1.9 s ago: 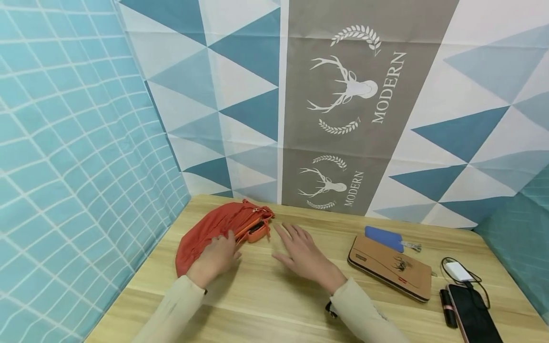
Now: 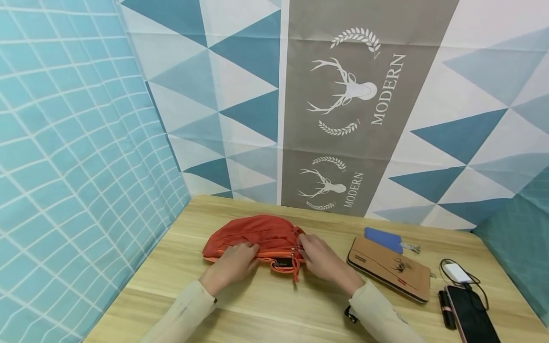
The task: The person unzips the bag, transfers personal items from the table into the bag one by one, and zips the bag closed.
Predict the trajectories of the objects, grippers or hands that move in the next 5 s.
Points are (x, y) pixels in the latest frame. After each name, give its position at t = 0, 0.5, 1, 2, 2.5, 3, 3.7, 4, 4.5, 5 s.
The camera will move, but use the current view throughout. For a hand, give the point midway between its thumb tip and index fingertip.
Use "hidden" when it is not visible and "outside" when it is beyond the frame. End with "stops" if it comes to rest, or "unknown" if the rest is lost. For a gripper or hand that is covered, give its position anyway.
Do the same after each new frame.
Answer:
orange waist bag: (256, 239) (274, 252) (287, 261) (288, 259) (291, 260) (293, 261) (295, 266) (299, 266) (304, 267) (305, 267)
left hand: (252, 261) (280, 268) (317, 299) (318, 296) (313, 286) (301, 289) (285, 288) (275, 285) (266, 282) (255, 277)
right hand: (295, 252) (315, 272) (330, 287) (324, 286) (332, 284) (336, 290) (342, 292) (344, 290) stops

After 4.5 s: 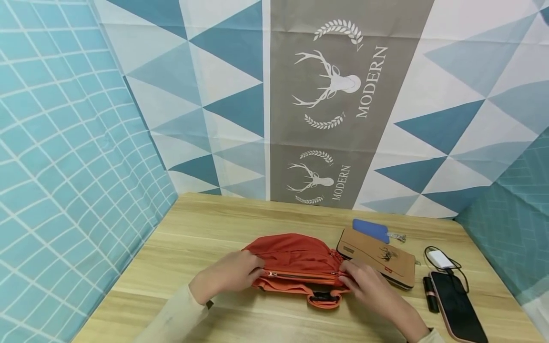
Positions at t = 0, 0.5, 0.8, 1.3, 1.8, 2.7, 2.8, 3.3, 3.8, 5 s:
orange waist bag: (293, 262) (293, 262) (293, 261) (293, 260) (293, 261) (300, 261) (300, 261) (305, 267) (305, 273) (299, 273)
left hand: (256, 279) (245, 274) (238, 270) (231, 272) (241, 263) (292, 273) (292, 270) (298, 252) (293, 239) (293, 255)
right hand: (335, 282) (336, 281) (338, 280) (340, 279) (336, 280) (300, 292) (299, 291) (298, 288) (296, 309) (317, 288)

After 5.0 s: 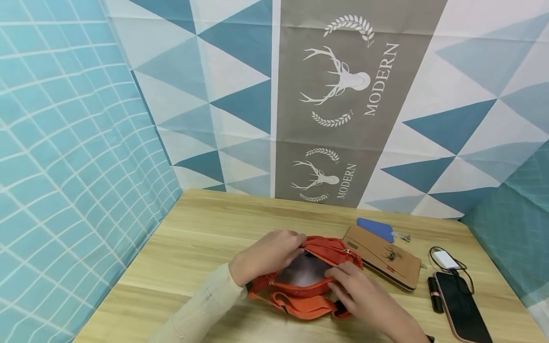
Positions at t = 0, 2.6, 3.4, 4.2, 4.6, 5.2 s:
smartphone in pink case: (461, 307) hidden (462, 299) (434, 284) (415, 287) (369, 283)

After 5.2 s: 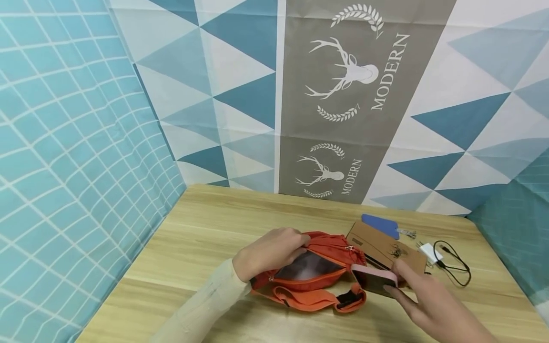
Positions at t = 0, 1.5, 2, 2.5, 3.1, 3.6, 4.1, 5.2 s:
smartphone in pink case: (376, 281) (311, 270) (304, 271) (301, 271) (299, 276) hidden hidden hidden
right hand: (385, 290) (323, 272) (314, 273) (308, 280) (308, 283) (298, 298) (313, 285) (335, 279)

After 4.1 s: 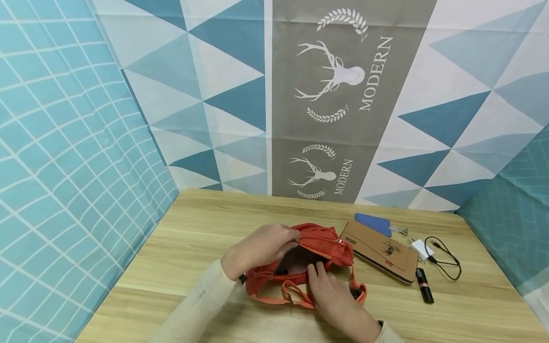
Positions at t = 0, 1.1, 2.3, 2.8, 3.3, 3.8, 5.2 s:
black lipstick tube: (424, 286) (424, 286) (424, 286) hidden hidden hidden (327, 264)
right hand: (307, 286) (328, 278) (413, 265) unknown

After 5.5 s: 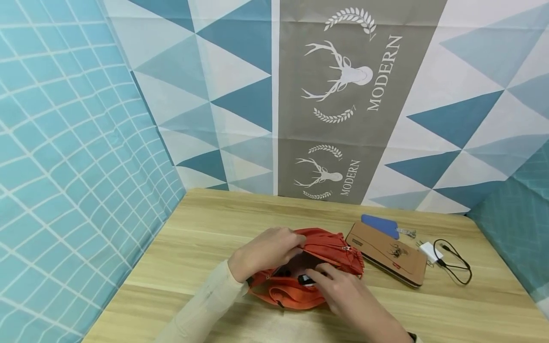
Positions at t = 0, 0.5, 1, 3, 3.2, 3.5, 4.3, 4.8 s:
white charger with black cable: (440, 257) (440, 257) (440, 257) hidden (436, 253) (439, 251) (448, 244) (441, 230)
right hand: (304, 281) (301, 287) (293, 291) unknown

